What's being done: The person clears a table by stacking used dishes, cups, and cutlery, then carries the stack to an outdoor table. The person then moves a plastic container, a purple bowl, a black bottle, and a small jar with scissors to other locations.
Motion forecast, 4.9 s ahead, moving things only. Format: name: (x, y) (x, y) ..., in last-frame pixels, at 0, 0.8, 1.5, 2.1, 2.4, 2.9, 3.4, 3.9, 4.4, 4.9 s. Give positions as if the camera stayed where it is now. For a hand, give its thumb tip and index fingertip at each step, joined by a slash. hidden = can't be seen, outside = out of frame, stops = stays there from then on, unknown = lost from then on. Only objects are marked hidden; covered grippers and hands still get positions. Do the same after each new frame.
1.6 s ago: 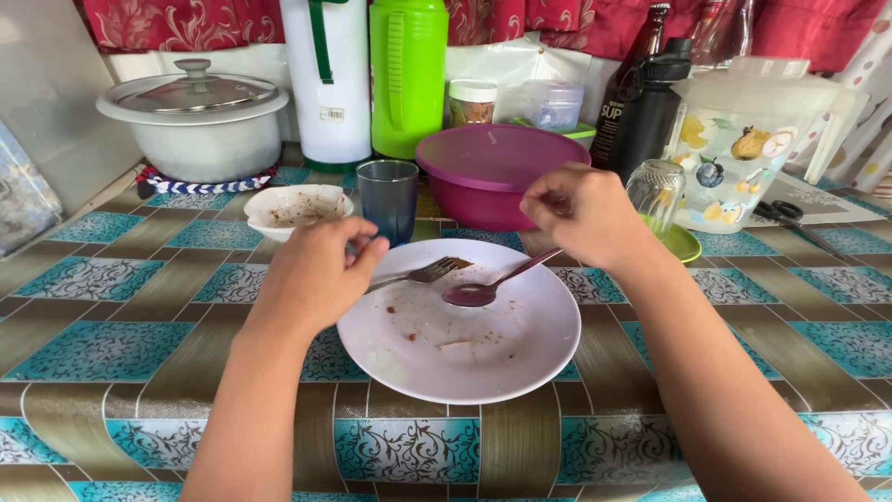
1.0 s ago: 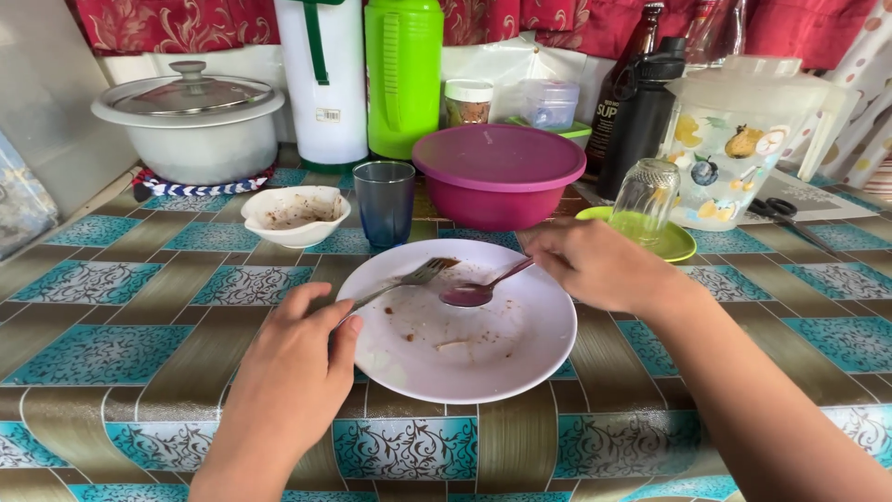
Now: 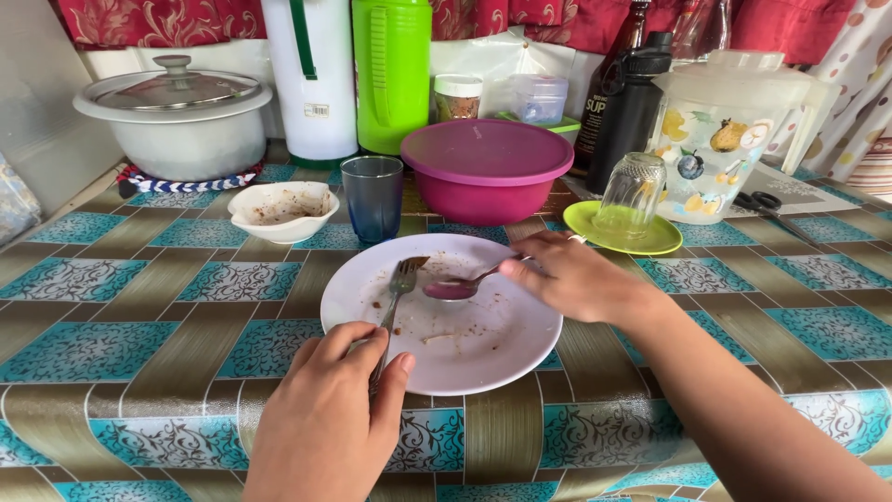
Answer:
metal fork: (392, 314) (433, 332) (466, 343) stops
metal spoon: (482, 276) (491, 306) (461, 321) (481, 329) stops
small white scalloped bowl: (283, 211) (283, 211) (283, 211) (297, 200) (297, 201) (300, 200) (299, 203) (289, 224) (287, 222) (368, 276)
left hand: (408, 361)/(384, 343) (487, 434)/(441, 364) (259, 263)/(302, 260) (265, 215)/(248, 216) (260, 233)/(255, 215) (270, 213)/(254, 211) (269, 218)/(252, 212) (251, 237)/(240, 224) (229, 232)/(229, 220) (307, 272)/(316, 257)
right hand: (504, 266)/(504, 250) (543, 357)/(516, 341) (444, 468)/(440, 348) (473, 429)/(449, 373) (466, 459)/(441, 363) (445, 240)/(450, 227) (378, 201)/(386, 193) (298, 203)/(327, 193) (329, 189)/(354, 192) (432, 253)/(430, 257)

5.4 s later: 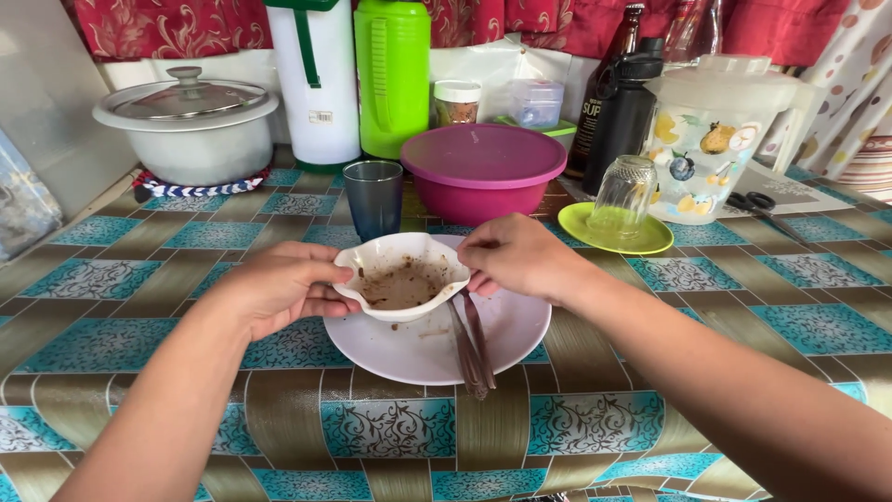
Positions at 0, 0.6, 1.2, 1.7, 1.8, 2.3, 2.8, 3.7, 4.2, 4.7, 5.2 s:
large white plate: (438, 310) (438, 310) (438, 310) (438, 310) (438, 310) (438, 310) (438, 310) (436, 308) (400, 315) (307, 313) (283, 297)
blue plastic cup: (374, 197) (374, 197) (381, 198) (367, 195) (364, 189) (425, 147) (543, 236) (500, 266) (443, 274) (322, 278) (283, 269)
left hand: (352, 276)/(357, 266) (414, 150)/(332, 112) (411, 207)/(370, 153) (399, 210)/(338, 144) (394, 204)/(328, 136) (458, 125)/(377, 73) (524, 180)/(461, 184) (345, 198)/(354, 247) (289, 199)/(318, 247) (162, 199)/(216, 249) (138, 184)/(195, 233)
right hand: (460, 256)/(458, 257) (480, 207)/(482, 201) (424, 160)/(423, 157) (364, 156)/(382, 157) (361, 156)/(385, 152) (417, 179)/(459, 94) (499, 237)/(545, 195) (462, 232)/(504, 241) (421, 233)/(470, 244) (317, 231)/(384, 235) (288, 223)/(355, 226)

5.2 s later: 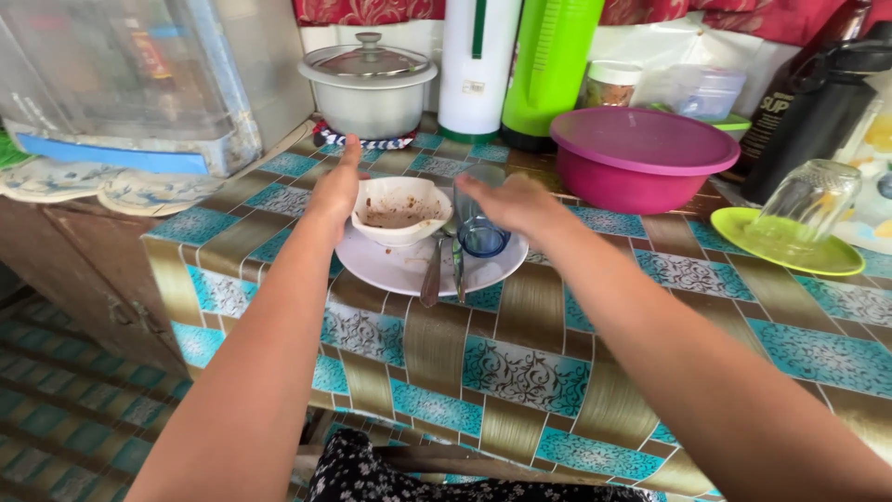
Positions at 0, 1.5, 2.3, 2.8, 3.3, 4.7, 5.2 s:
large white plate: (431, 247) (503, 247) (520, 249) (521, 247) (516, 250) (527, 257) (527, 257)
small white scalloped bowl: (400, 211) (400, 211) (400, 211) (400, 211) (400, 211) (492, 230) (500, 221)
blue plastic cup: (481, 213) (624, 222) stops
clear ribbed drinking glass: (804, 206) (748, 215) (698, 107) (559, 151) (494, 188) (506, 181) (506, 181)
lime green saucer: (786, 243) (786, 243) (786, 243) (786, 243) (786, 243) (694, 252) (752, 226)
left hand: (354, 128)/(374, 178) (435, 136)/(447, 184) (466, 140)/(458, 189) (455, 139)/(466, 185) (463, 139)/(467, 182) (433, 210)/(434, 195) (433, 196)/(444, 208)
right hand: (454, 180)/(502, 194) (703, 255)/(712, 250) (664, 174)/(718, 85) (537, 123)/(560, 125) (465, 164)/(511, 171) (755, 251)/(756, 260) (824, 210)/(828, 221)

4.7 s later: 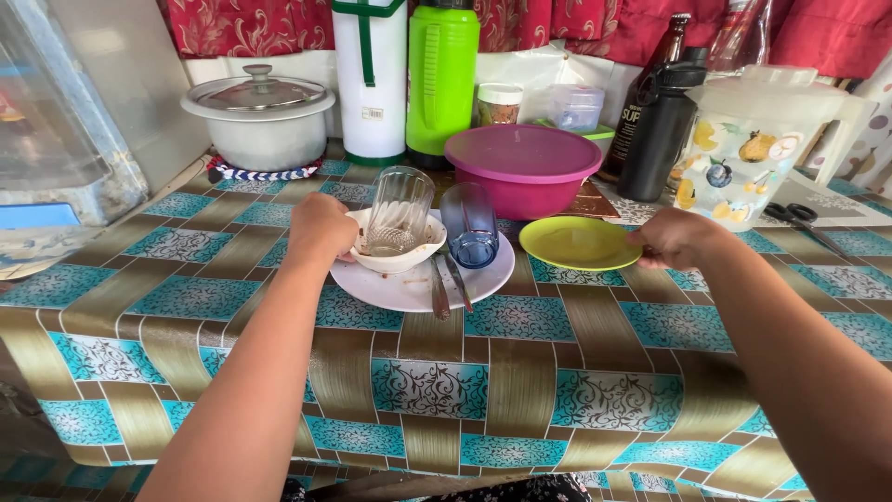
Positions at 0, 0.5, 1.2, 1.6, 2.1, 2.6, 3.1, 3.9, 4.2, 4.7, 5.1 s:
small white scalloped bowl: (396, 244) (398, 235) (396, 216) (388, 202) (362, 184) (368, 225) (383, 230) (370, 242) (383, 239) (390, 235) (398, 234)
lime green saucer: (580, 243) (616, 215) (530, 218) (522, 198) (414, 221) (420, 234) (424, 232) (370, 264) (380, 262) (399, 259) (399, 259)
left hand: (342, 231)/(343, 217) (339, 217)/(351, 228) (344, 187)/(339, 194) (338, 179)/(336, 184) (310, 158)/(310, 161) (323, 202)/(319, 199) (332, 216)/(333, 213) (321, 221)/(321, 218) (334, 229)/(336, 220) (339, 227)/(343, 220) (352, 216)/(347, 221)
right hand: (629, 236)/(633, 243) (670, 196)/(675, 204) (584, 198)/(588, 205) (577, 179)/(580, 183) (470, 206)/(469, 188) (453, 245)/(451, 233) (458, 233)/(476, 218) (421, 266)/(426, 258) (427, 260)/(434, 251) (481, 205)/(511, 210) (466, 220)/(491, 224)

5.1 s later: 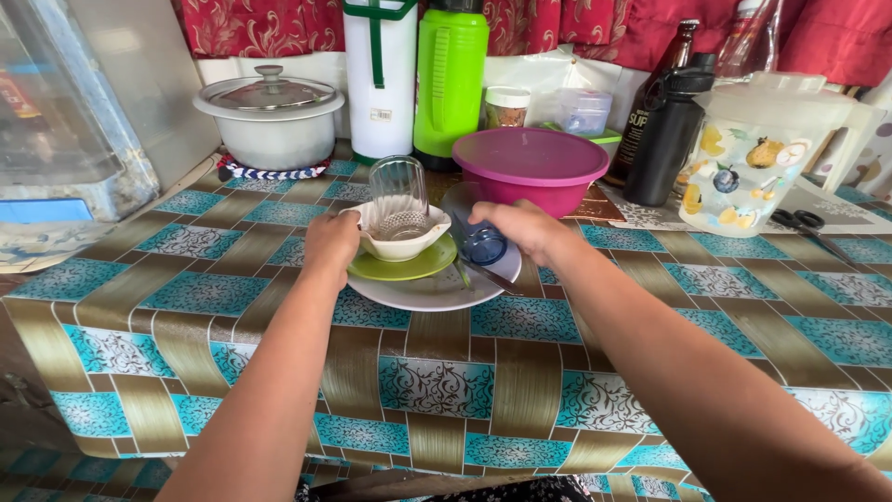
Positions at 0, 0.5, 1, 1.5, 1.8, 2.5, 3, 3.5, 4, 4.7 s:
large white plate: (433, 265) (432, 264) (433, 263) (427, 255) (429, 250) (397, 182) (367, 60) outside outside outside
blue plastic cup: (475, 226) (469, 226) (468, 210) (454, 180) (455, 173) (412, 81) outside outside outside hidden
left hand: (357, 214)/(351, 219) (354, 199)/(351, 221) (352, 192)/(344, 222) (344, 198)/(364, 226) (356, 190)/(359, 224) (310, 106)/(311, 144) (272, 12)/(285, 71) outside outside outside
right hand: (469, 219)/(494, 223) (454, 212)/(487, 216) (449, 225)/(489, 215) (453, 219)/(487, 211) (447, 209)/(486, 209) (431, 141)/(470, 154) (402, 29)/(460, 63) outside outside outside

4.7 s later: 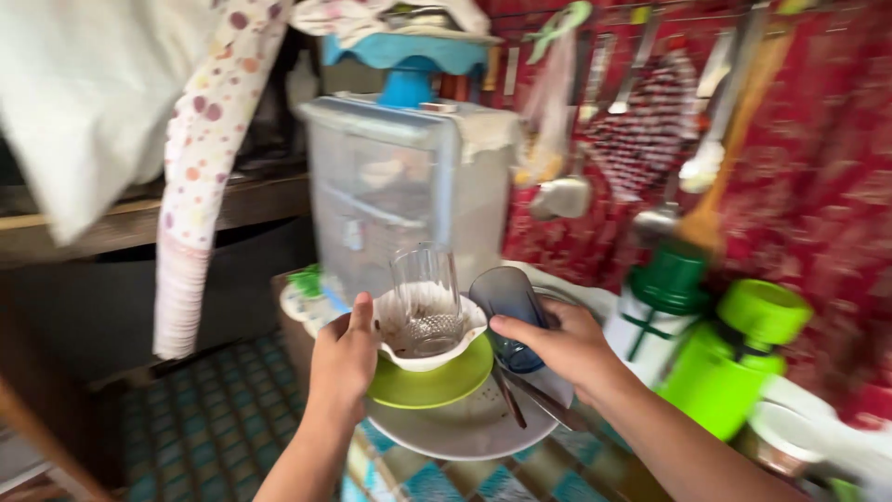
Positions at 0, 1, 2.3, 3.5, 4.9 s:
large white plate: (470, 390) outside hidden hidden outside
blue plastic cup: (510, 318) outside hidden hidden hidden
left hand: (361, 296)/(375, 340) outside unknown
right hand: (496, 321)/(499, 307) outside unknown

